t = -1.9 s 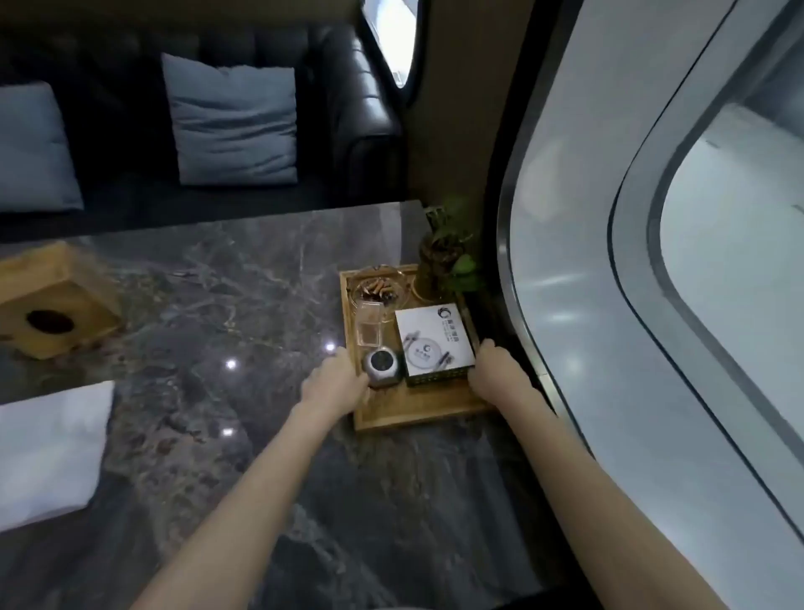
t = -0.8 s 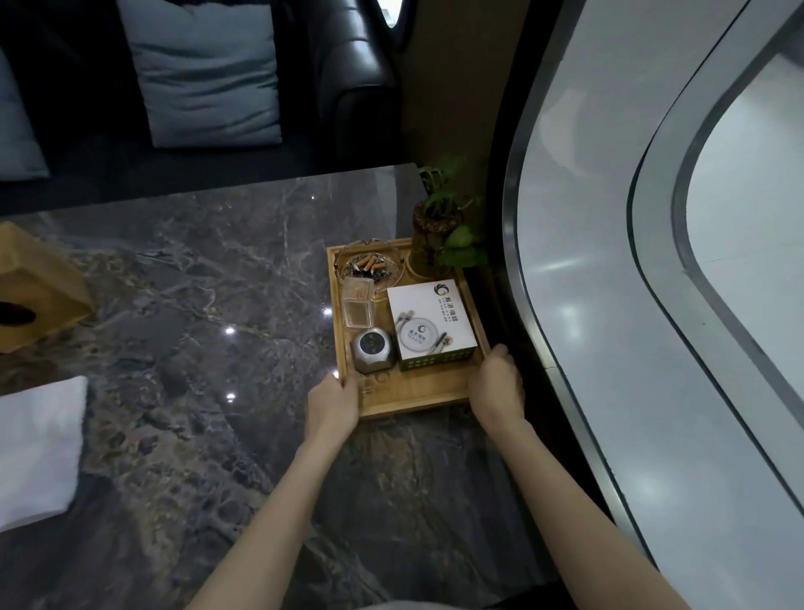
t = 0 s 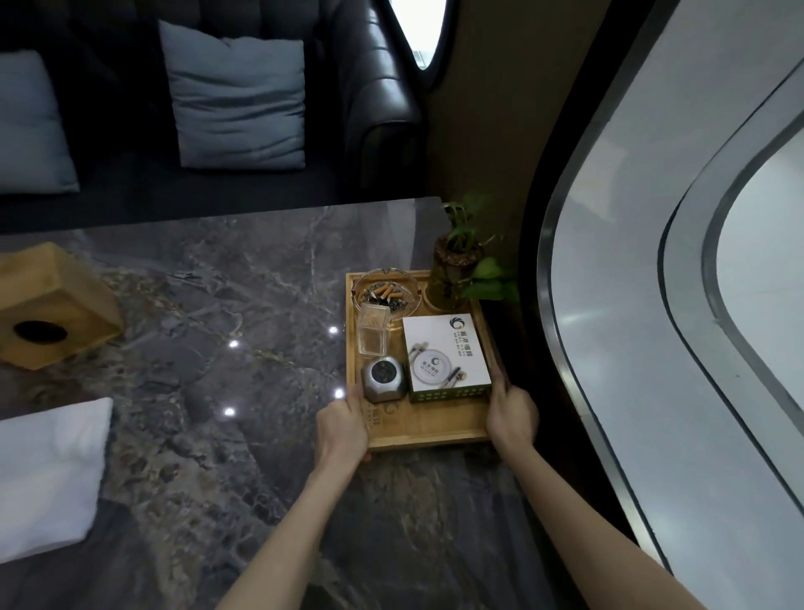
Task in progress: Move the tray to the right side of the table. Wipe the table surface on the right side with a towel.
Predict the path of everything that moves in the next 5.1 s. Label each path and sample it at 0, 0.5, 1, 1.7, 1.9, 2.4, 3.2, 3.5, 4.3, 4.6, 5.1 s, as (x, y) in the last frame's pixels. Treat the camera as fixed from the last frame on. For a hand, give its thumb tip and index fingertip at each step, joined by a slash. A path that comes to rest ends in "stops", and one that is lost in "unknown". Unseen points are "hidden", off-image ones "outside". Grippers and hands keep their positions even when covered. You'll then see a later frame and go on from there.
wooden tray with plant and small items: (420, 356) (332, 345) (251, 381) (226, 411) stops
white folded towel: (44, 475) (44, 475) (44, 475) (44, 475) (44, 475) (44, 475) (44, 475) (44, 475) (35, 479) (49, 445) (295, 421)
left hand: (353, 377)/(369, 422) (242, 378)/(263, 421) (149, 428)/(178, 460) (127, 455)/(150, 506) (136, 456)/(154, 500) (133, 483)/(139, 492) outside outside outside outside (243, 410)/(247, 394)
right hand: (498, 367)/(484, 406) (417, 357)/(407, 386) (340, 386)/(336, 424) (316, 418)/(311, 457) (312, 423)/(308, 457) (308, 432)/(323, 447) (53, 381)/(82, 399) (55, 434)/(74, 388) (37, 445)/(49, 420) (61, 422)/(68, 398) (326, 420)/(330, 403)

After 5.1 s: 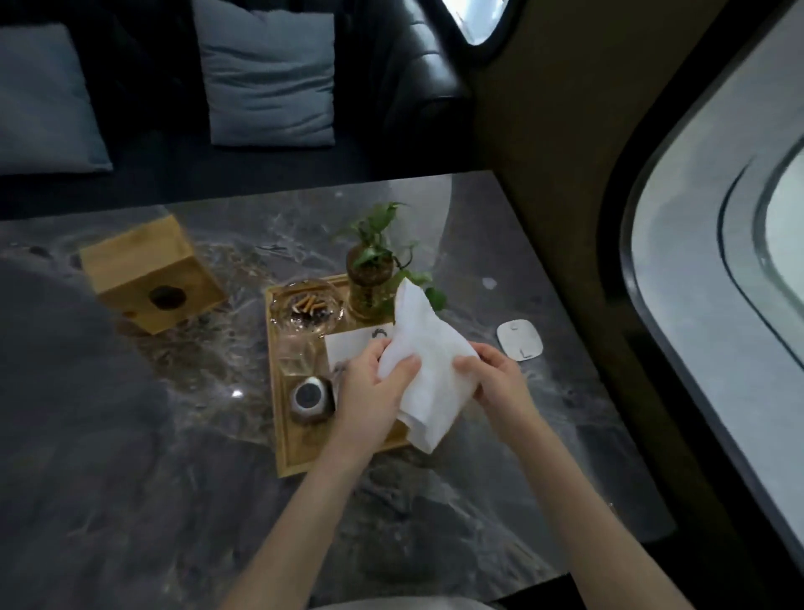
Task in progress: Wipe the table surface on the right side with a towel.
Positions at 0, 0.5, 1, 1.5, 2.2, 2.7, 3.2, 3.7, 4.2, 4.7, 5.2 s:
white folded towel: (430, 362) (519, 341) (561, 288) (519, 268) (504, 271) (484, 250) (474, 274) (500, 258) (490, 275) (529, 279) (471, 327)
left hand: (417, 346)/(413, 334) (501, 319)/(495, 314) (459, 309)/(449, 302) (450, 305)/(432, 281) (449, 310)/(429, 293) (450, 307)/(427, 290) (456, 306)/(415, 293) (461, 304)/(417, 291) (476, 301)/(420, 291) (501, 307)/(474, 286) (436, 312)/(442, 307)
right hand: (454, 361)/(451, 348) (564, 313)/(505, 321) (587, 255)/(551, 265) (495, 253)/(491, 277) (477, 270)/(494, 246) (456, 252)/(468, 227) (448, 296)/(447, 265) (480, 267)/(482, 245) (468, 287)/(455, 276) (541, 261)/(515, 279) (538, 272)/(482, 285)

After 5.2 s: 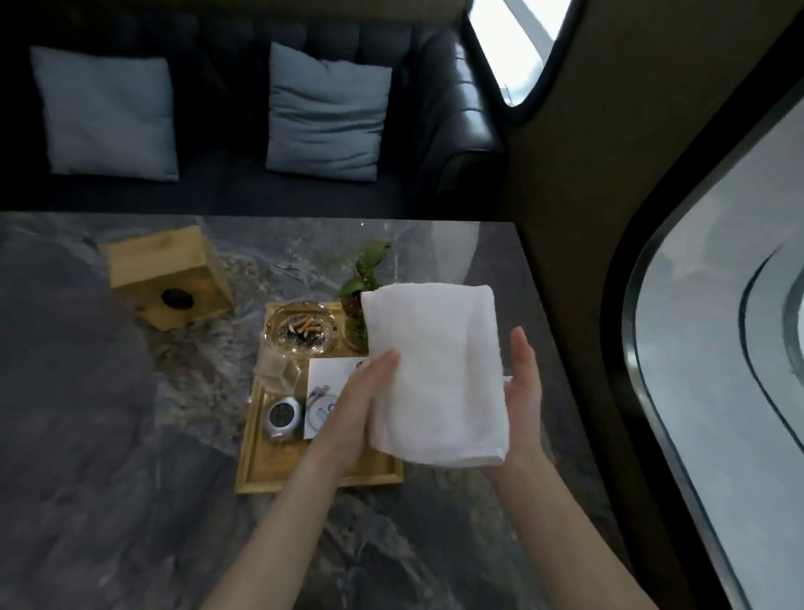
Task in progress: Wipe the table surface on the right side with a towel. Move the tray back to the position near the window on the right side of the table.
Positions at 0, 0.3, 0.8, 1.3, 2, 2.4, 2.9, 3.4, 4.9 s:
white folded towel: (436, 375) (312, 412) (149, 423) (168, 429) stops
left hand: (404, 353)/(418, 349) (263, 397)/(280, 387) (91, 405)/(111, 391) (115, 414)/(124, 396) (110, 482)/(112, 453) (142, 432)/(151, 428) (265, 474)/(247, 439) (252, 457)/(247, 458) (244, 411)/(260, 438)
right hand: (508, 331)/(456, 334) (371, 354)/(333, 370) (169, 407)/(174, 383) (188, 412)/(200, 412) (161, 465)/(195, 426) (191, 434)/(197, 408) (392, 463)/(411, 445) (394, 455)/(402, 466) (400, 405)/(385, 442)

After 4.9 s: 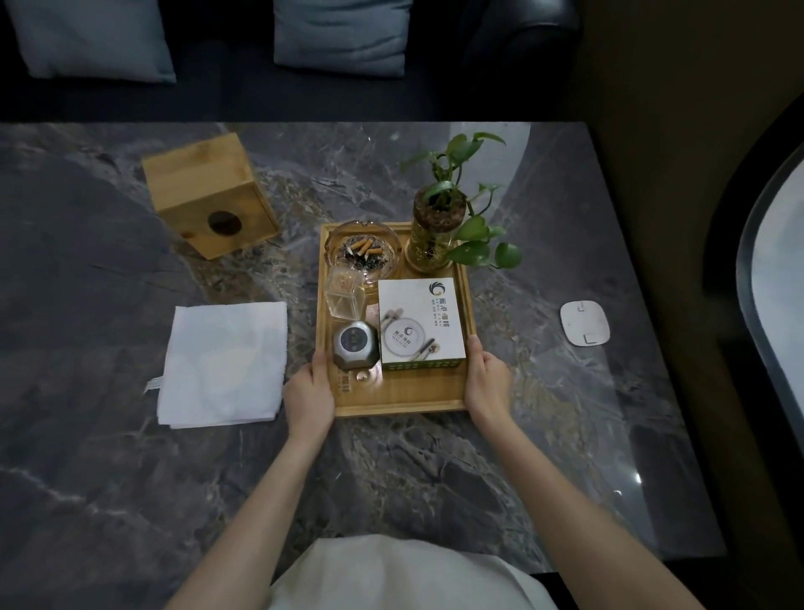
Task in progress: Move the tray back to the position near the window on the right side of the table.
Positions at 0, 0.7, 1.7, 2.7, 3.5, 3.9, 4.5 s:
wooden tray with plant and small items: (394, 317) (525, 262) (587, 297) (589, 300) (597, 303) (598, 305) (616, 285)
left hand: (317, 344)/(331, 368) (441, 290)/(458, 326) (513, 319)/(521, 348) (523, 324)/(496, 345) (552, 378)/(522, 344) (561, 404)/(523, 364) (582, 388)/(533, 341)
right hand: (475, 334)/(457, 370) (618, 289)/(587, 311) (660, 317)/(627, 336) (669, 351)/(661, 333) (641, 392)/(655, 361) (619, 411)/(643, 379) (625, 394)/(650, 353)

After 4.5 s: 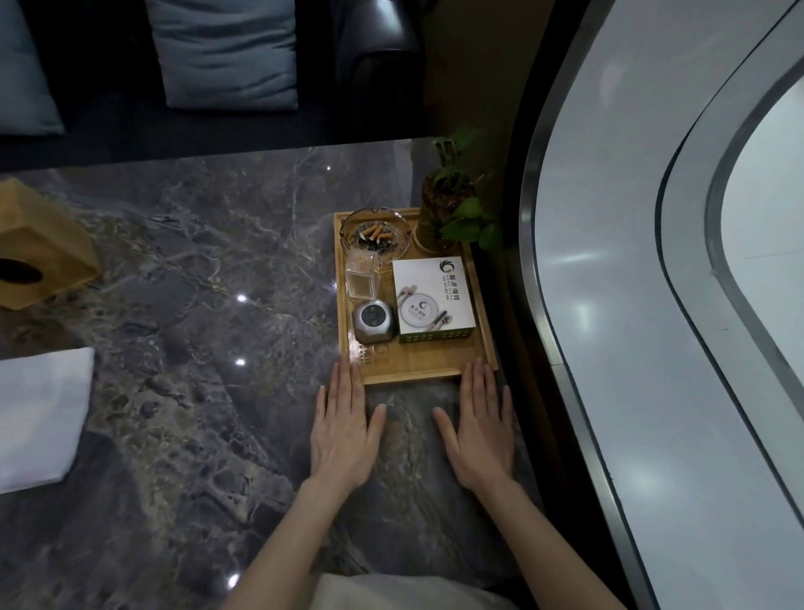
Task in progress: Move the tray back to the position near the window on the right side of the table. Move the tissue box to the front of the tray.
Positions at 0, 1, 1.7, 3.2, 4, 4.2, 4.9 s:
wooden tissue box: (38, 244) (38, 244) (38, 244) (38, 244) (92, 255) (101, 257) (98, 235)
left hand: (381, 406)/(349, 360) (366, 368)/(338, 332) (385, 366)/(356, 328) (213, 295)/(219, 306) outside outside outside
right hand: (438, 406)/(472, 360) (443, 355)/(447, 351) (461, 353)/(465, 344) (257, 295)/(282, 314) outside/(49, 186) (4, 217)/(42, 212) outside/(14, 200)

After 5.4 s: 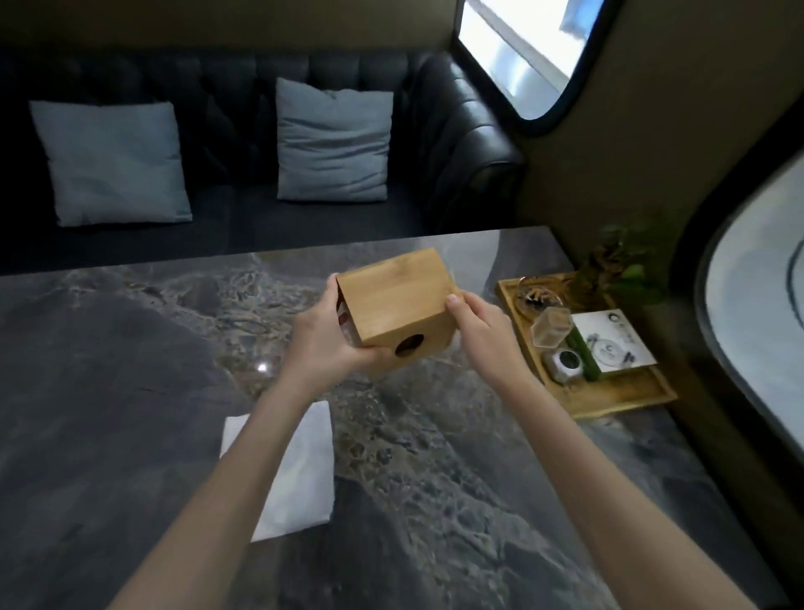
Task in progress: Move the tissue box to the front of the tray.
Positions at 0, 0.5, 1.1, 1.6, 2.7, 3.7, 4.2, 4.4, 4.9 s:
wooden tissue box: (398, 308) (562, 366) (655, 437) (669, 467) (675, 471) (663, 481) (657, 478) (667, 480) (690, 488)
left hand: (401, 354)/(366, 285) (587, 424)/(555, 344) (690, 488)/(657, 399) (693, 521)/(668, 423) (695, 496)/(646, 463) (644, 421)/(605, 448) (632, 420)/(592, 442) (635, 432)/(615, 464) (651, 487)/(626, 437)
right hand: (453, 290)/(437, 289) (658, 367)/(627, 369) (772, 449)/(736, 437) (769, 496)/(741, 476) (771, 504)/(721, 481) (750, 445)/(690, 461) (731, 451)/(690, 461) (724, 467)/(695, 459) (685, 538)/(708, 493)

